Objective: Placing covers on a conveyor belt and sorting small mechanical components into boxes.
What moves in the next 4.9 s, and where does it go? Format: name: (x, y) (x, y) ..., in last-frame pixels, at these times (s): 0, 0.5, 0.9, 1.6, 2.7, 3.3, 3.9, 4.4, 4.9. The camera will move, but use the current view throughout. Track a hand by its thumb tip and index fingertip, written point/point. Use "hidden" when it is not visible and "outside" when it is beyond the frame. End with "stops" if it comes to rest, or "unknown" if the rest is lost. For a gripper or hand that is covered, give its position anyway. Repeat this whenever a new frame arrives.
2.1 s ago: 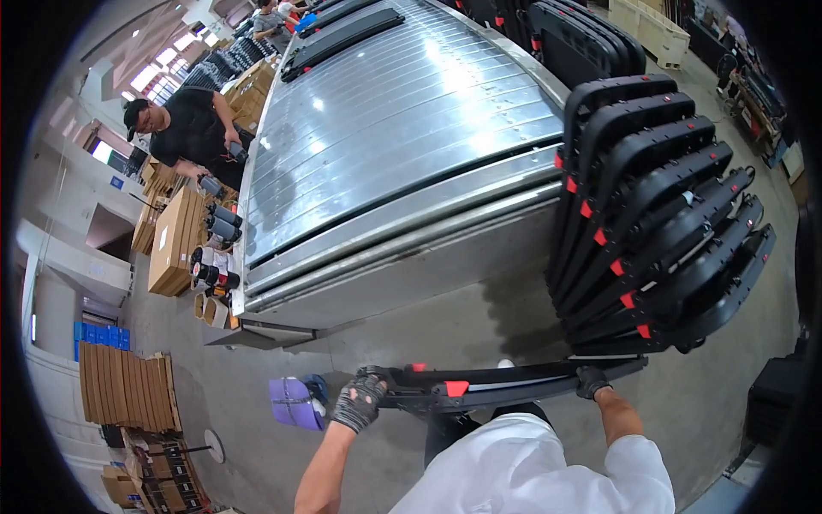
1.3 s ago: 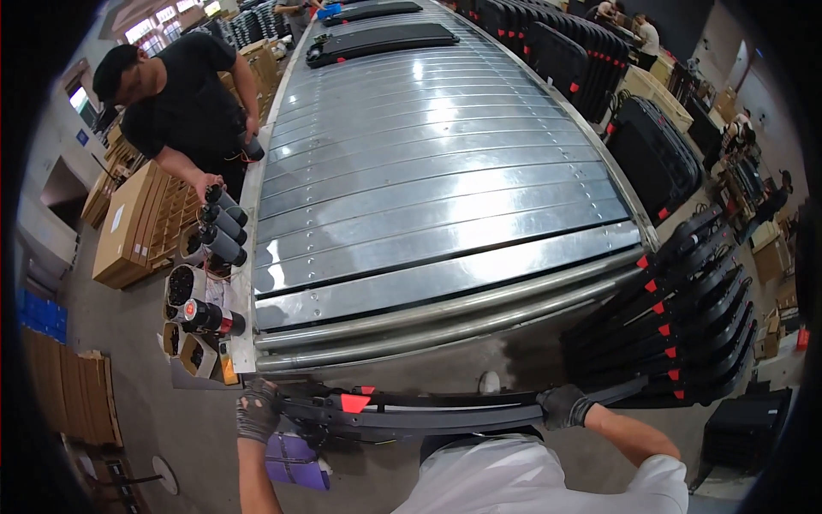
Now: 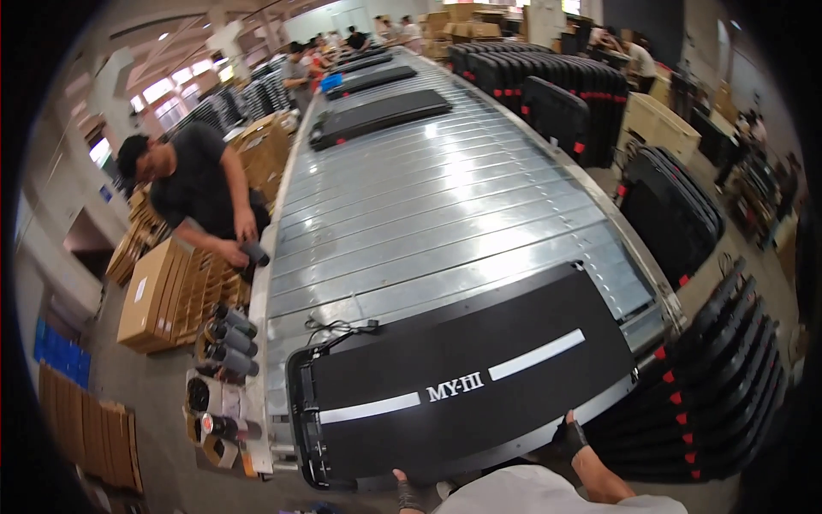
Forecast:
black treadmill deck: (456, 385) (428, 307) (450, 276) stops
black treadmill deck: (719, 460) (719, 460) (719, 460) (719, 460) (719, 460) (719, 460) (719, 460) (728, 427) (733, 427)
left hand: (393, 469)/(416, 458) (348, 385)/(353, 383) (464, 431)/(463, 425) (621, 500)/(622, 493) (721, 449)/(711, 439) (674, 469)/(674, 453) (662, 485)/(663, 470) (739, 441)/(739, 435) (750, 426)/(745, 433)
right hand: (571, 408)/(550, 409) (506, 345)/(499, 347) (502, 445)/(493, 450) outside unknown

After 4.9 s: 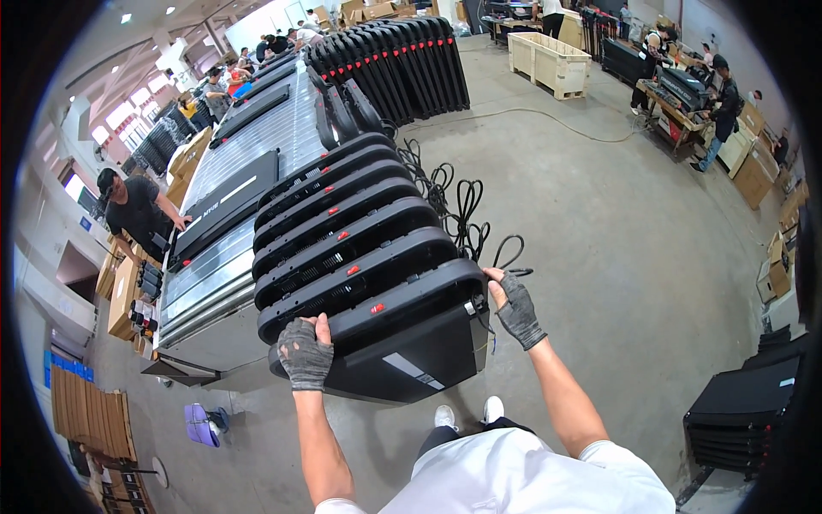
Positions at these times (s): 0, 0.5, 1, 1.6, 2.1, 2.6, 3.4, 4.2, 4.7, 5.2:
black treadmill deck: (385, 337) (417, 397) (403, 380) (390, 348) (418, 383) (418, 388) (412, 389) (413, 393) (423, 404) (419, 400)
black treadmill deck: (357, 280) (357, 280) (361, 296) (358, 294) (380, 342) (387, 358) (378, 351) (382, 354) (392, 367) (388, 363)
black treadmill deck: (344, 248) (344, 248) (344, 248) (344, 248) (344, 248) (344, 248) (344, 248) (367, 314) (374, 324) (372, 318)
left hand: (320, 318)/(315, 327) (342, 409)/(344, 405) (326, 387)/(333, 390) (320, 343)/(322, 347) (383, 365)/(373, 350) (373, 383)/(371, 375) (373, 382)/(369, 372) (376, 389)/(367, 373) (380, 399)/(370, 382) (373, 396)/(364, 378)
right hand: (493, 284)/(490, 273) (460, 289)/(466, 285) (411, 257)/(406, 235) (415, 257)/(410, 237) (444, 257)/(434, 254) (414, 238)/(415, 247) (415, 276)/(425, 273) (428, 254)/(420, 256) (391, 214)/(386, 222) (417, 251)/(423, 252)

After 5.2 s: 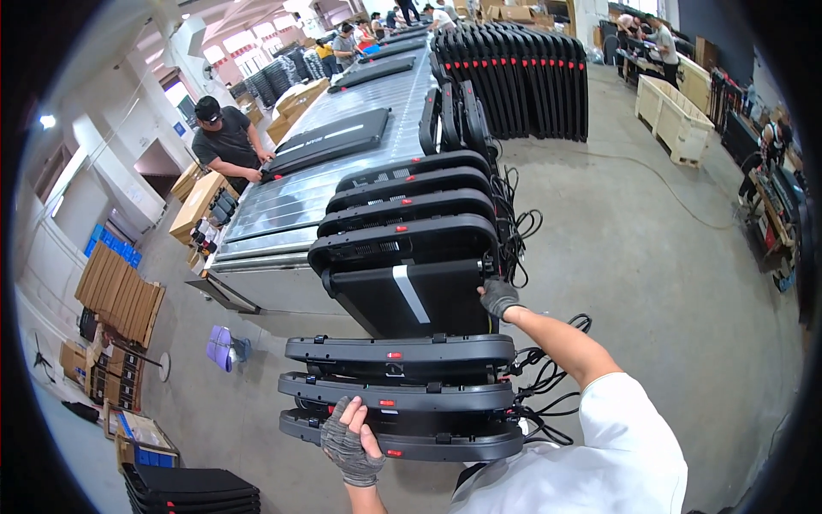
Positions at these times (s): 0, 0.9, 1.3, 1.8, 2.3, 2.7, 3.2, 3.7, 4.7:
black treadmill deck: (405, 445) (404, 433) (413, 441) (426, 455) (426, 456) (422, 460) (418, 460) (420, 457) (428, 451)
black treadmill deck: (396, 397) (392, 387) (396, 399) (412, 410) (413, 410) (409, 412) (402, 409) (403, 407) (412, 402)
black treadmill deck: (398, 353) (393, 344) (396, 354) (404, 368) (406, 367) (403, 372) (400, 370) (400, 366) (406, 361)
black treadmill deck: (405, 261) (391, 304) (394, 313) (408, 325) (409, 325) (403, 328) (401, 327) (402, 323) (410, 315)
black treadmill deck: (405, 207) (405, 207) (405, 207) (405, 207) (405, 207) (405, 207) (405, 207) (405, 207) (412, 255)
left hand: (362, 428)/(362, 410) (364, 412)/(363, 395) (391, 434)/(391, 411) (383, 447)/(383, 423) (382, 445)/(383, 424) (384, 450)/(382, 432) (383, 450)/(382, 434) (381, 448)/(381, 432) (400, 442)/(398, 421)
right hand: (478, 289)/(485, 292) (459, 294)/(457, 275) (471, 253)/(462, 256) (450, 224)/(443, 231) (488, 265)/(490, 293) (468, 191)/(448, 203) (446, 231)/(451, 263) (482, 288)/(490, 304) (467, 250)/(463, 235)

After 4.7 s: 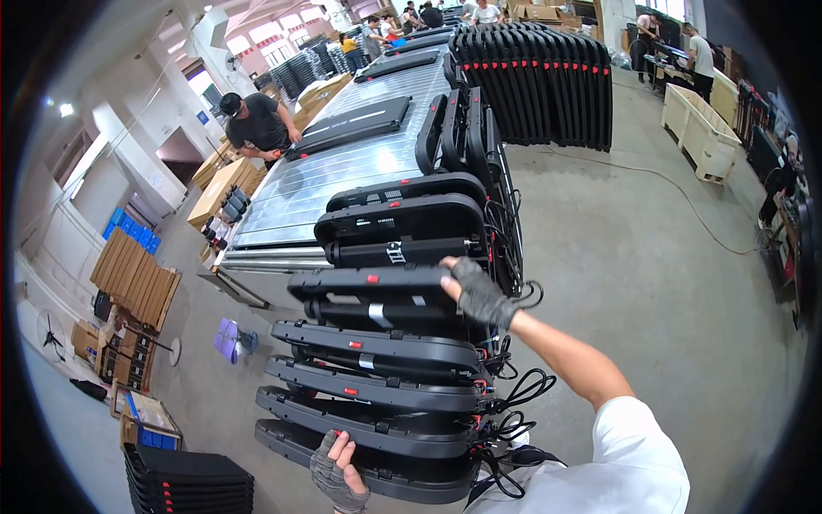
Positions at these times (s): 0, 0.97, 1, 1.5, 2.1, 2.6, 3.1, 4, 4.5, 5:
black treadmill deck: (372, 475) (359, 482) (359, 480) (364, 476) (366, 479) (307, 458) (300, 454) (297, 448) (366, 461) (384, 443)
black treadmill deck: (365, 429) (359, 454) (359, 453) (362, 448) (359, 445) (363, 444) (361, 445) (362, 438) (359, 438) (369, 401)
black treadmill deck: (369, 388) (363, 413) (363, 413) (368, 408) (365, 402) (367, 401) (365, 403) (367, 397) (363, 391) (372, 352)
black treadmill deck: (374, 347) (367, 371) (368, 371) (373, 366) (371, 362) (373, 360) (369, 361) (370, 356) (371, 351) (376, 309)
black treadmill deck: (383, 287) (375, 331) (376, 331) (382, 326) (379, 320) (381, 322) (379, 321) (377, 316) (378, 312) (385, 272)
black treadmill deck: (399, 231) (399, 231) (399, 231) (399, 231) (391, 252) (390, 280) (387, 279) (386, 272) (387, 272) (391, 236)
left hand: (347, 463)/(351, 443) (339, 487)/(344, 466) (339, 486)/(344, 465) (347, 482)/(347, 460) (340, 477)/(347, 458) (341, 477)/(347, 458) (344, 478)/(348, 459) (343, 471)/(348, 454) (339, 467)/(347, 449) (357, 420)/(363, 409)
right hand: (446, 281)/(445, 263) (443, 238)/(436, 254) (444, 250)/(439, 267) (460, 268)/(472, 271) (445, 237)/(442, 220) (460, 222)/(451, 224) (465, 195)/(462, 201) (455, 242)/(458, 258) (475, 261)/(480, 266) (548, 285)/(552, 281)

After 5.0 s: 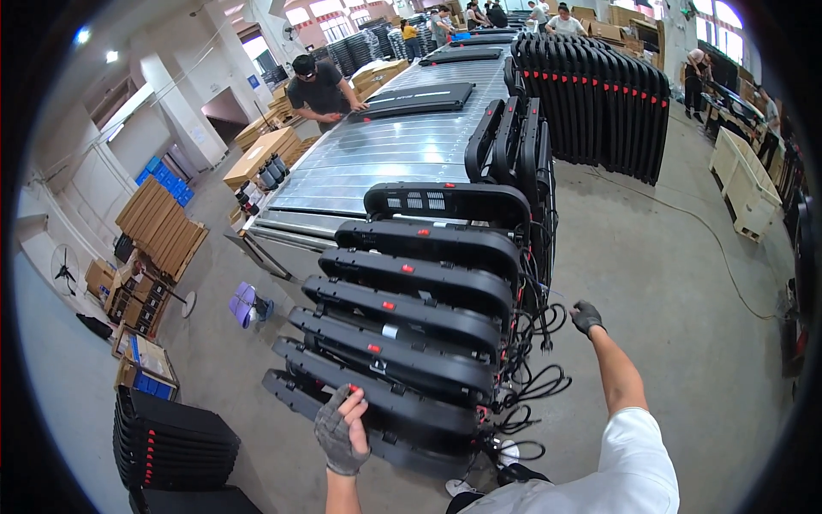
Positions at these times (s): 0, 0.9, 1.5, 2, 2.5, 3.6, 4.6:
black treadmill deck: (379, 443) (377, 388) (352, 408) (265, 402) (243, 374) (286, 324) (254, 206)
black treadmill deck: (372, 396) (339, 330) stops
black treadmill deck: (385, 350) (360, 308) stops
black treadmill deck: (398, 307) (375, 283) stops
black treadmill deck: (414, 271) (383, 255) stops
black treadmill deck: (426, 236) (393, 234) stops
left hand: (357, 416)/(365, 406) (475, 410)/(491, 387) (414, 425)/(438, 421) (261, 400)/(278, 400) (229, 339)/(232, 332) (246, 291)/(253, 288) (237, 205)/(238, 204)
right hand: (571, 312)/(575, 309) (496, 483)/(497, 481) (425, 444)/(474, 431) (334, 428)/(349, 412) (277, 409)/(284, 403) (351, 402)/(357, 396) (275, 234)/(291, 230)

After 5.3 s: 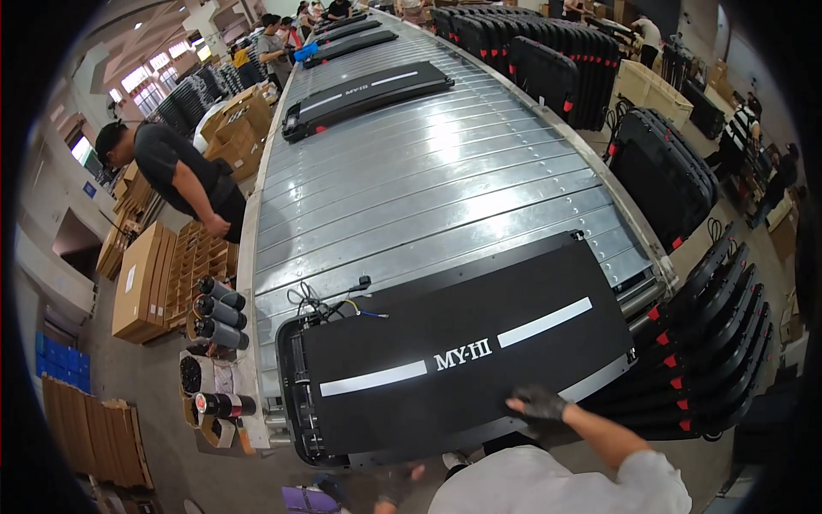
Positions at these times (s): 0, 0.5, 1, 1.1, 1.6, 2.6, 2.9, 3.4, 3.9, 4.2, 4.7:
black treadmill deck: (462, 356) (461, 349) (470, 314) (467, 315) (462, 314) (461, 308) (461, 308) (459, 299) (466, 299) (467, 291) (454, 274)
left hand: (421, 465)/(417, 463) (384, 434)/(405, 423) (354, 396)/(374, 391) (351, 396)/(369, 392) (353, 388)/(371, 384) (398, 412)/(404, 418) (420, 428)/(421, 432) (402, 388)/(406, 391) (396, 375)/(405, 382) (444, 406)/(443, 399) outside
right hand: (512, 401)/(517, 401) (570, 374)/(548, 378) (557, 350)/(539, 356) (554, 349)/(535, 356) (547, 346)/(531, 351) (546, 376)/(536, 383) (536, 383)/(528, 388) (541, 342)/(529, 350) (546, 334)/(540, 344) (553, 319)/(549, 327) (568, 509)/(573, 508)

